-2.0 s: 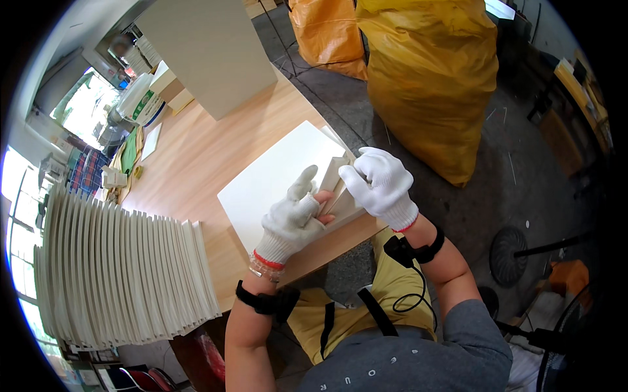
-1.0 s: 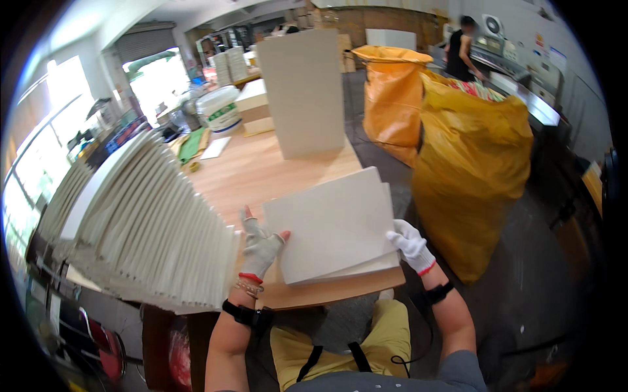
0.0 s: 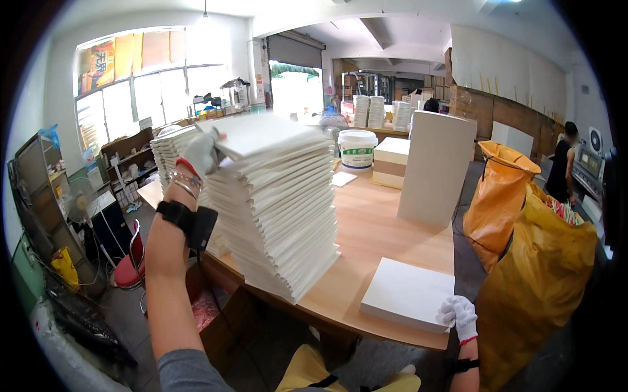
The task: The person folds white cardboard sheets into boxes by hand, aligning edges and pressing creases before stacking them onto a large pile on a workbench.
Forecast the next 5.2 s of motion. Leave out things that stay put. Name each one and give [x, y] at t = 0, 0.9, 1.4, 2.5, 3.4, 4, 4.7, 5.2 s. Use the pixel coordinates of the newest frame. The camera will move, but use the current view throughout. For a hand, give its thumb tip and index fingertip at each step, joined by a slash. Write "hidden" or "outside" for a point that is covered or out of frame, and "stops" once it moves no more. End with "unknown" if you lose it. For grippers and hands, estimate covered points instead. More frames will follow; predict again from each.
left hand: [221, 129]/[219, 132] [407, 312]/[408, 310] [412, 311]/[411, 306] [414, 308]/[426, 299] [409, 317]/[422, 304] [413, 308]/[423, 302] [415, 312]/[424, 301] [415, 317]/[426, 304]
right hand: [455, 299]/[448, 302] [444, 328]/[446, 332] [447, 293]/[449, 293] [449, 295]/[450, 294] [450, 295]/[452, 292] [449, 299]/[449, 300] [447, 298]/[448, 302] [450, 296]/[451, 307]

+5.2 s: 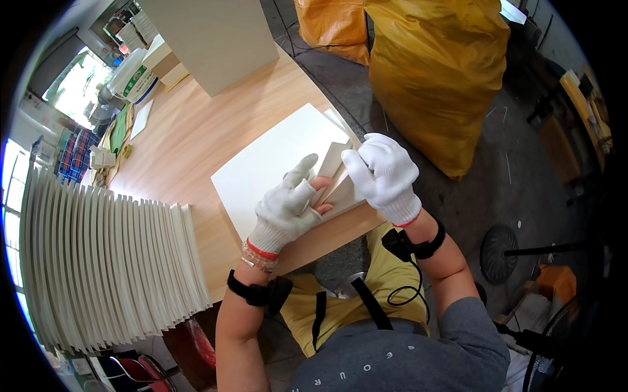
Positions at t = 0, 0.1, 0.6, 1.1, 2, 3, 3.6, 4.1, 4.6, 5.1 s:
bundle of white cardboard sheets: [279, 167] [279, 167] [279, 165] [279, 164] [277, 166] [115, 224] [28, 232] hidden hidden hidden
bundle of white cardboard sheets: hidden hidden hidden hidden hidden [295, 178] [295, 178] [295, 178] [295, 178] [301, 165]
left hand: [326, 206]/[325, 181] [327, 207]/[325, 182] [316, 202]/[326, 185] [317, 202]/[329, 178] [325, 202]/[319, 161] [104, 310]/[101, 284] unknown
right hand: [348, 156]/[364, 169] [348, 156]/[363, 169] [348, 157]/[364, 169] [347, 166]/[358, 171] [365, 141]/[353, 152] [356, 138]/[348, 146] [350, 139]/[346, 146] [374, 143]/[368, 140] [377, 176]/[383, 173] [353, 173]/[376, 174]

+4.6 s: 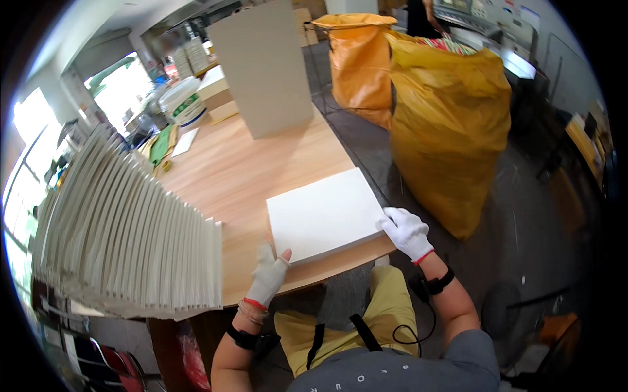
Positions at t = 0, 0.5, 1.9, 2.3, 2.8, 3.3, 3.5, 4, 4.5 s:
bundle of white cardboard sheets: [325, 213] [323, 202] [318, 204] [317, 202] [319, 202] [311, 199] stops
left hand: [286, 246]/[275, 229] [336, 240]/[335, 235] [340, 239]/[344, 220] [340, 241]/[341, 223] [342, 243]/[340, 226] [334, 234]/[342, 220] [341, 236]/[337, 220] [339, 231]/[344, 216] [343, 238]/[348, 218]
right hand: [381, 219]/[387, 218] [361, 211]/[378, 214] [363, 195]/[364, 193] [367, 193]/[365, 190] [366, 196]/[365, 192] [365, 200]/[369, 203] [367, 198]/[369, 200] [362, 206]/[365, 207] [364, 201]/[371, 208]

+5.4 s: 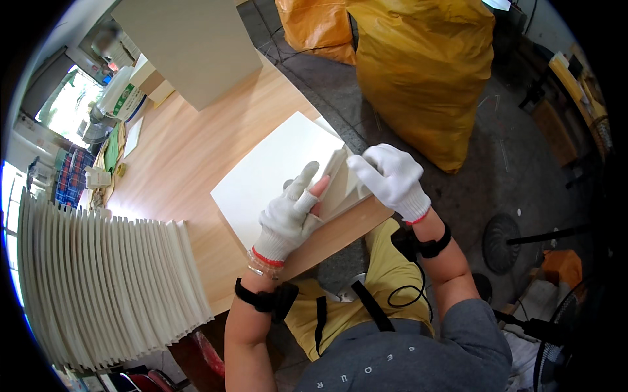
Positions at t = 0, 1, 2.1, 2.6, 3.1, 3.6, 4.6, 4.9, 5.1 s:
bundle of white cardboard sheets: [276, 174] [279, 174] [279, 189] hidden hidden hidden hidden hidden hidden
bundle of white cardboard sheets: hidden hidden [284, 194] [284, 194] [284, 194] [284, 194] [309, 174] stops
left hand: [315, 206]/[327, 184] [323, 211]/[323, 194] [242, 233]/[237, 213] unknown
right hand: [353, 166]/[370, 174] [349, 161]/[361, 176] [347, 151]/[335, 150] [344, 139]/[340, 150] [346, 139]/[342, 146] [363, 150]/[364, 144] [364, 176]/[386, 177] [362, 161]/[359, 154] [366, 161]/[362, 153]

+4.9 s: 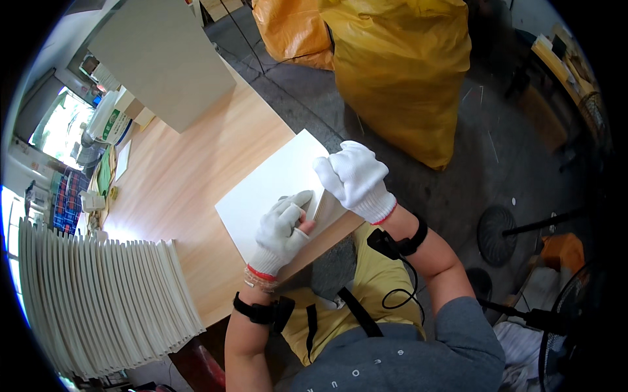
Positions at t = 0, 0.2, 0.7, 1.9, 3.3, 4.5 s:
left hand: [312, 225]/[300, 219] [311, 225]/[299, 213] [314, 226]/[305, 208] [317, 225]/[309, 210] [308, 215]/[315, 196] [317, 220]/[317, 202]
right hand: [327, 171]/[322, 165] [330, 171]/[324, 163] [329, 169]/[323, 161] [327, 170]/[326, 170] [328, 176]/[336, 180] [331, 175]/[344, 183]

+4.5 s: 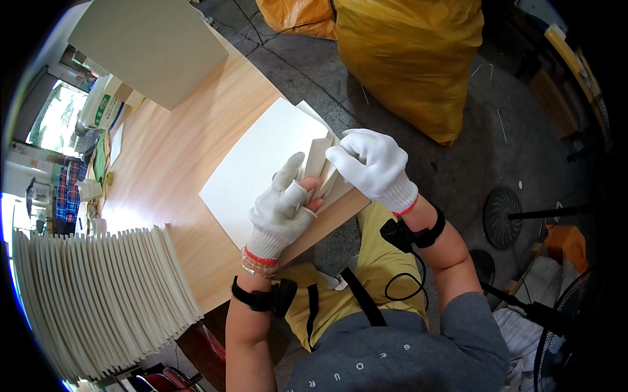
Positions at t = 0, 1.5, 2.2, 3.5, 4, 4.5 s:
bundle of white cardboard sheets: [263, 166] [268, 167] [224, 206] hidden hidden hidden
left hand: [316, 200]/[317, 181] [321, 201]/[305, 161] [193, 248]/[187, 225] [128, 375]/[100, 381] [306, 201]/[304, 197] [311, 208]/[294, 198]
right hand: [332, 151]/[347, 160] [325, 134]/[325, 147] [333, 123]/[330, 136] [367, 126]/[363, 119] [349, 165]/[365, 165] [321, 147]/[320, 142]

